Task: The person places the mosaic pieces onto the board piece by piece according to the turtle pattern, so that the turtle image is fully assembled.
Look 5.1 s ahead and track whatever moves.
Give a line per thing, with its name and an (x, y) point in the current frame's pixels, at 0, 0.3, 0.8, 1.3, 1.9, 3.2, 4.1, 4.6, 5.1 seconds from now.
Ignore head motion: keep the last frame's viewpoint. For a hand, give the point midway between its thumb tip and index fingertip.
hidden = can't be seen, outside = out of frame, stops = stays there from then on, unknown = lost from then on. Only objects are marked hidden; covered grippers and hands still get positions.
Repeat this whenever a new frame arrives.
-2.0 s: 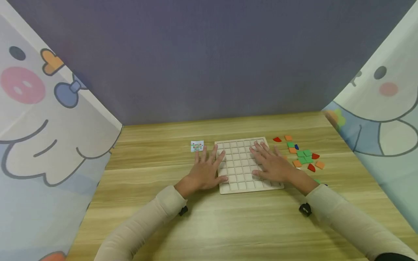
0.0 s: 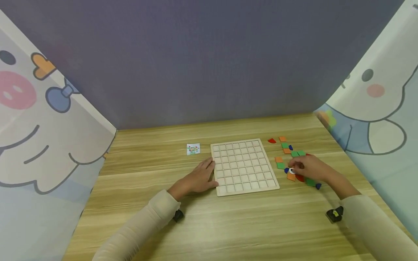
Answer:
white eye tile with black dot: (292, 170) (292, 170) (292, 171) (292, 170) (293, 171) (275, 160) (257, 152) (243, 151) (228, 150)
right hand: (294, 172) (293, 173) (294, 173) (295, 174) (295, 174) (278, 160) (258, 151) (244, 151) (229, 150)

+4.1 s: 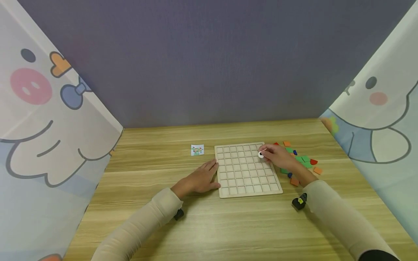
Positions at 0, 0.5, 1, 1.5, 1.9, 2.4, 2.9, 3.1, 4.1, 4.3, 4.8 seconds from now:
white eye tile with black dot: (261, 154) (247, 153) (232, 152) (222, 154) stops
right hand: (262, 153) (248, 153) (234, 152) (224, 153) (222, 154) (222, 153) (232, 149) (239, 147) (276, 142) (284, 142) (293, 148)

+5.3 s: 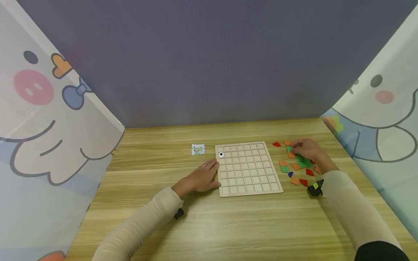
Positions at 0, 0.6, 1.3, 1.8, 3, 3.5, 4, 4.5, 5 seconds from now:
green square tile: (289, 149) (289, 150) (279, 147) (267, 150) (230, 158) (224, 160) stops
right hand: (295, 150) (295, 150) (284, 147) (270, 148) (231, 157) (224, 159) stops

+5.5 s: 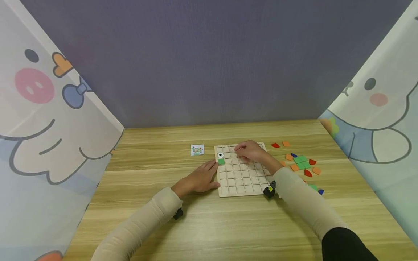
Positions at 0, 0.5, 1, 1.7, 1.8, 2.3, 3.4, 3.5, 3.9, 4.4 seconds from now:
red quarter-circle tile: (276, 145) (276, 145) (275, 145) (274, 145) (274, 145) (276, 145) (272, 144) (270, 144) (262, 144) (253, 146)
right hand: (235, 152) (250, 147) (265, 143) (277, 144) (277, 144) (276, 146) (276, 143) (274, 142) (264, 143) (253, 143)

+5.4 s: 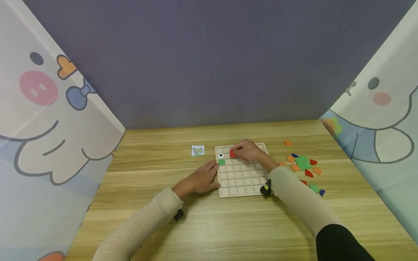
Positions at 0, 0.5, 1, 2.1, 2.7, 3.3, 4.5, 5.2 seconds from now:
right hand: (232, 152) (227, 153) (227, 153) (247, 148) (269, 151) (291, 152) (308, 160) (309, 162)

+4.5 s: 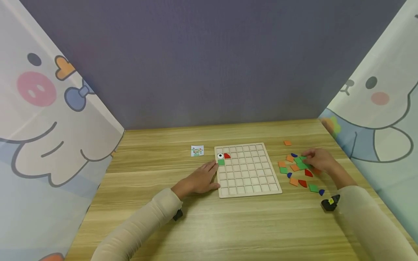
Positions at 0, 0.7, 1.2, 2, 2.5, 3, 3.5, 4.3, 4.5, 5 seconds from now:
green square tile: (303, 158) (304, 159) (301, 157) (293, 154) (280, 153) (267, 153) (256, 153) (237, 159) (234, 159) (229, 161)
right hand: (307, 160) (309, 161) (307, 156) (299, 152) (285, 151) (272, 152) (259, 152) (239, 158) (236, 159) (230, 160)

